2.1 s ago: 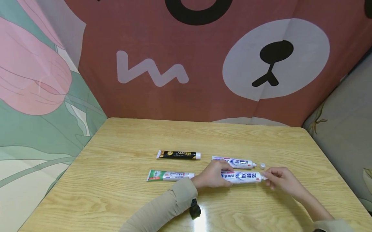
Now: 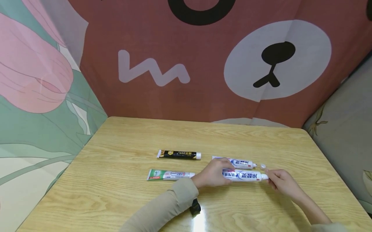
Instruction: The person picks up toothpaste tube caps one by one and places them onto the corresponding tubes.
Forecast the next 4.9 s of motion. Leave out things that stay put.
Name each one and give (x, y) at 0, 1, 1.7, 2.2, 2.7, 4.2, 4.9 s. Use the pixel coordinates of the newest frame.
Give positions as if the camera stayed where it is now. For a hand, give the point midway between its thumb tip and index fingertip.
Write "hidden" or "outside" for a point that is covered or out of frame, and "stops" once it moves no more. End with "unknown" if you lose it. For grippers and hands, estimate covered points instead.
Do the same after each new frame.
left hand: (236, 178) (235, 176) (234, 177) (236, 176) (230, 175) (231, 159) (229, 164)
right hand: (269, 178) (266, 174) (265, 175) (265, 173) (266, 172) (266, 165) (262, 168)

